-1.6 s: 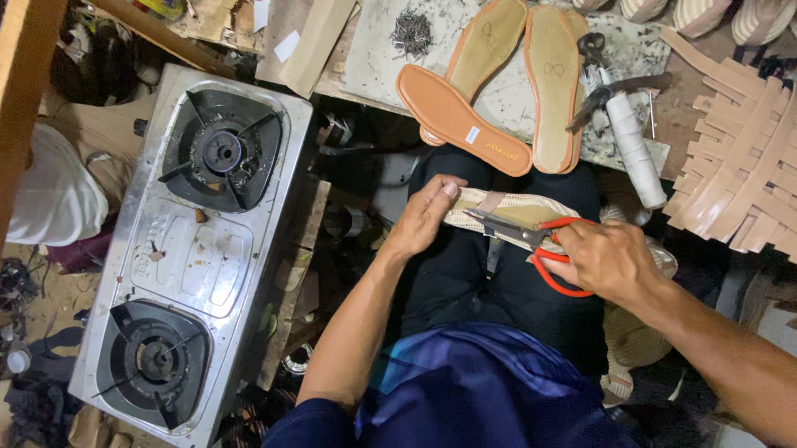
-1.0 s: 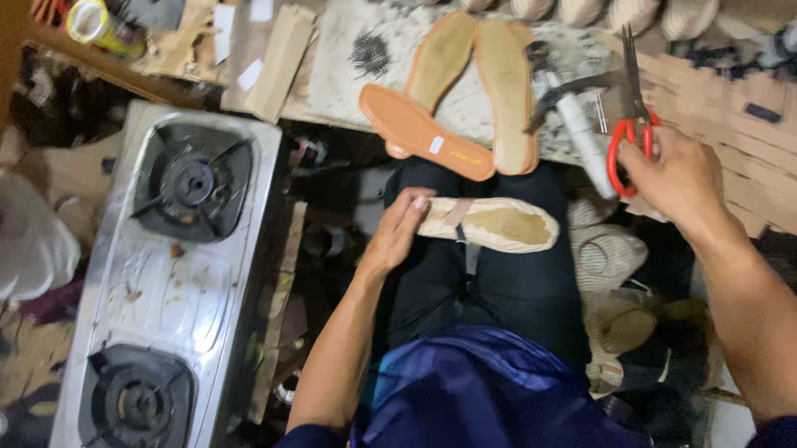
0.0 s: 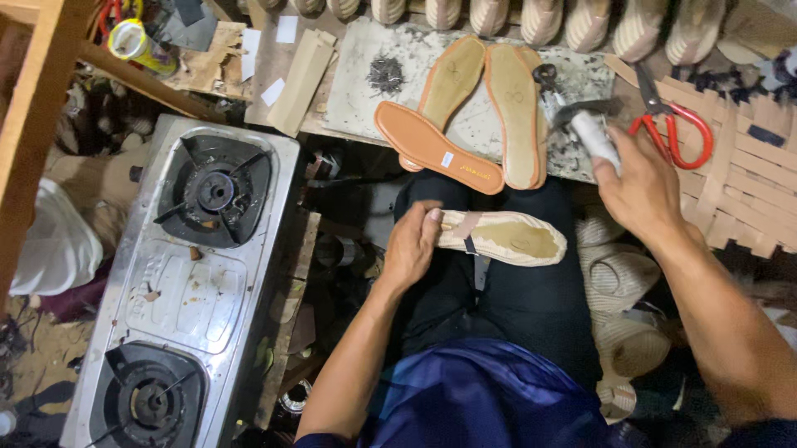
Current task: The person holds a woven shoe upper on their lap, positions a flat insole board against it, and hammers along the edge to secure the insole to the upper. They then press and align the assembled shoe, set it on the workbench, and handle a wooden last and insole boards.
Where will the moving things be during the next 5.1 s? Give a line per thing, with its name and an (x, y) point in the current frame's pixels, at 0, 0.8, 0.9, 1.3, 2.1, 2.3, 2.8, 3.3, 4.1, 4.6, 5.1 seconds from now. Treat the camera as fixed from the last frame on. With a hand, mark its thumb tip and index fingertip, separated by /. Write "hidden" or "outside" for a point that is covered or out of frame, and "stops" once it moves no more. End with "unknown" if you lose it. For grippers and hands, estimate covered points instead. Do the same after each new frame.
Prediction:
hammer with white-wrapped handle: (593, 134) (551, 299) (527, 260) (526, 269) (545, 289) (537, 285) (515, 274) stops
left hand: (436, 213)/(438, 207) (437, 215)/(439, 208) (437, 215)/(441, 207) (453, 240)/(446, 232) (434, 215)/(439, 211) (435, 217)/(439, 212) (434, 214)/(438, 211) (454, 261)/(442, 214) (455, 251)/(435, 210) stops
right hand: (595, 156)/(609, 125) (524, 299)/(530, 279) (510, 281)/(532, 283) (507, 282)/(515, 269) (524, 312)/(533, 298) (509, 297)/(518, 284) (504, 291)/(517, 266) (502, 288)/(511, 274) (502, 282)/(512, 267) (500, 283)/(511, 265) (499, 283)/(505, 263)

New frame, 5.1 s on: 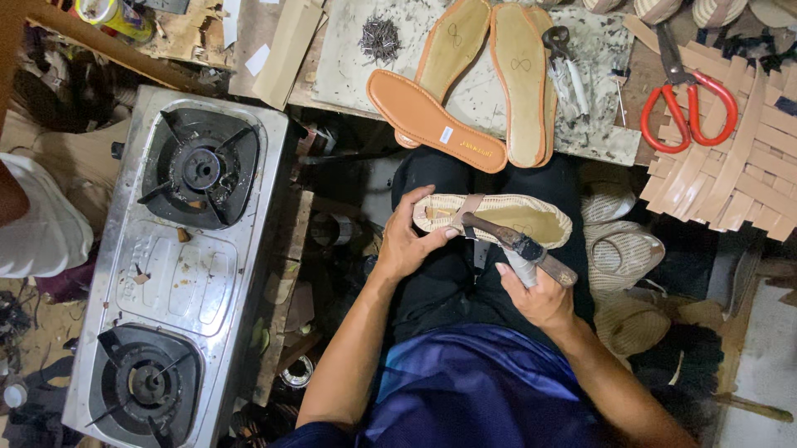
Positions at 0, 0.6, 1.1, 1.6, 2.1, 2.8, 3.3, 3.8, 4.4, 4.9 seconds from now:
hammer with white-wrapped handle: (522, 256) (521, 258) (521, 257) (521, 257) (521, 260) (520, 259) (521, 257) (564, 286) (548, 243) (551, 250)
left hand: (452, 233)/(429, 188) (452, 231)/(428, 188) (452, 229)/(428, 185) (453, 228)/(427, 186) (451, 230)/(427, 187) (451, 230)/(426, 187) (450, 227)/(427, 184) (451, 228)/(428, 183) (452, 228)/(429, 181) (434, 244)/(432, 217)
right hand: (500, 267)/(507, 246) (498, 266)/(505, 251) (498, 264)/(503, 250) (498, 264)/(504, 252) (497, 264)/(503, 252) (496, 264)/(502, 254) (497, 265)/(502, 250) (525, 281)/(530, 261) (525, 272)/(535, 260) (525, 274)/(543, 261)

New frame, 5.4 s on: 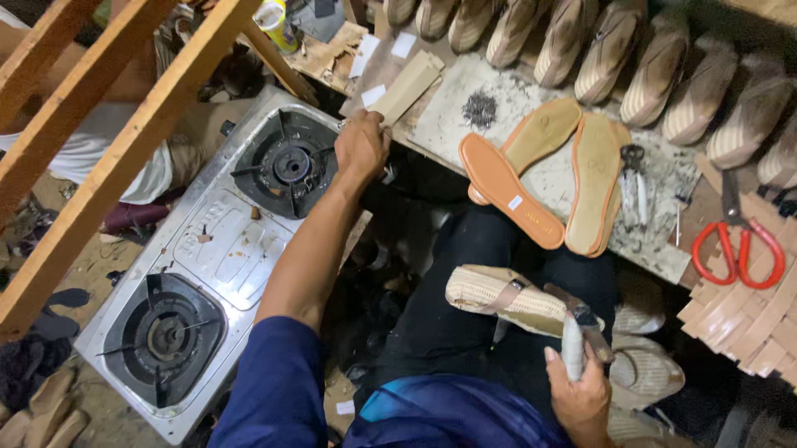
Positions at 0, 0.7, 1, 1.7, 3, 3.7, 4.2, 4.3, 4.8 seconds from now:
hammer with white-wrapped handle: (574, 339) (578, 314) (579, 313) (578, 313) (629, 321) (636, 317) (575, 354) (637, 423) (646, 420)
beige cardboard strip: hidden (407, 72) (403, 70) (272, 141) (526, 304) (529, 303) (520, 300) (518, 302) (524, 308)
left hand: (389, 126)/(381, 118) (381, 102)/(383, 98) (387, 101)/(378, 97) (254, 161)/(249, 159) (471, 269)/(483, 258) (485, 277)/(485, 260) (484, 278)/(483, 260) (483, 280)/(482, 263) (481, 283)/(480, 267)
right hand: (551, 354)/(581, 336) (558, 326)/(595, 300) (553, 322)/(590, 291) (555, 331)/(586, 306) (584, 321)/(611, 311) (595, 320)/(614, 327) (546, 379)/(560, 362) (575, 408)/(588, 386) (598, 404)/(610, 401)

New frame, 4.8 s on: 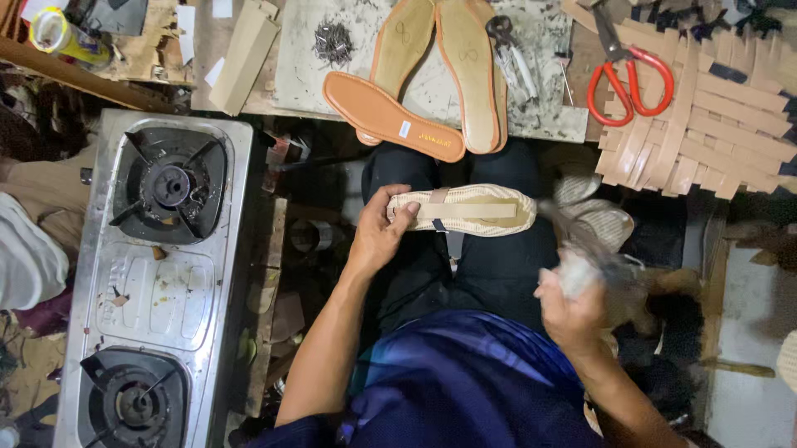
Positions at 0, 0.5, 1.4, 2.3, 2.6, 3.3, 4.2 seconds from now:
hammer with white-wrapped handle: (580, 261) (456, 243) (546, 78) (550, 83) stops
woven shoe with strap on a last: (463, 209) (466, 208) (473, 257) (589, 105) (616, 76) outside outside
left hand: (413, 206)/(410, 191) (386, 196)/(403, 190) (438, 287)/(444, 249) outside/(644, 382) outside (402, 221)/(408, 213) (392, 216)/(399, 212)
right hand: (549, 267)/(559, 259) (442, 267)/(446, 240) (548, 129)/(559, 83) (547, 201)/(623, 171) (563, 186)/(640, 136) outside outside

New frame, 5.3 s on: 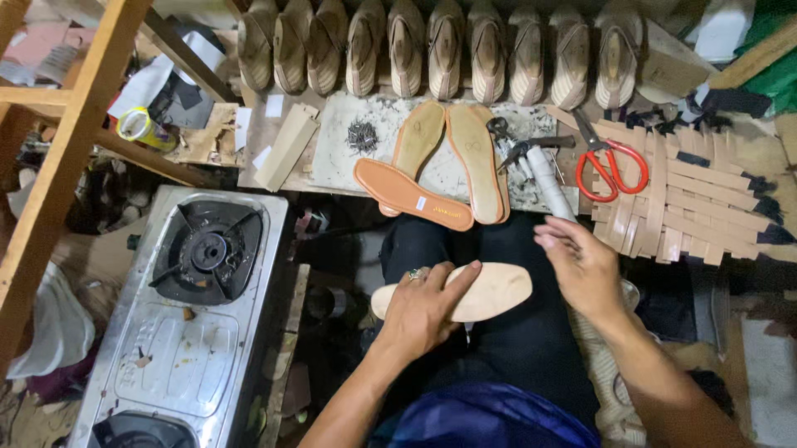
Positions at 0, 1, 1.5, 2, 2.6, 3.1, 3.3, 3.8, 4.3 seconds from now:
bare wooden shoe last: (453, 292) (457, 315) (456, 310) (457, 311) (453, 324) (458, 325) (457, 323) (446, 306) (442, 296)
orange insole with tan underside: (413, 195) (411, 194) (427, 160) (505, 268) (499, 273) (499, 281) (588, 307) (528, 313) (469, 295)
left hand: (454, 323)/(471, 268) (468, 321)/(494, 289) (467, 315)/(491, 284) (471, 317)/(497, 287) (474, 338)/(494, 303) (469, 343)/(490, 303) (470, 350)/(486, 298) (435, 329)/(424, 286) (415, 318)/(402, 281)
right hand: (548, 239)/(547, 218) (446, 206)/(448, 188) (460, 201)/(457, 181) (558, 300)/(561, 285) (513, 321)/(524, 296) (517, 334)/(538, 303) (624, 322)/(666, 307) (496, 309)/(505, 299) (443, 318)/(440, 300)

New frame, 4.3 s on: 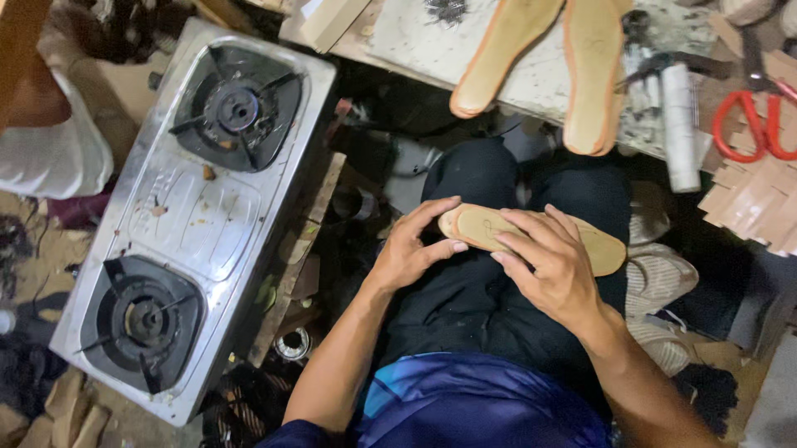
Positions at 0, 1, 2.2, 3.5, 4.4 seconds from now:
bare wooden shoe last: (504, 231) (510, 246) (509, 242) (501, 189) (502, 213)
orange insole with tan underside: (536, 239) (517, 257) (509, 257) (505, 203) (507, 223)
left hand: (461, 248)/(456, 202) (458, 248)/(454, 226) (444, 246)/(441, 226) (458, 199)/(450, 180) (461, 210)/(455, 190)
right hand: (498, 258)/(501, 236) (515, 282)/(519, 258) (587, 270)/(598, 246) outside (488, 169)/(494, 173)

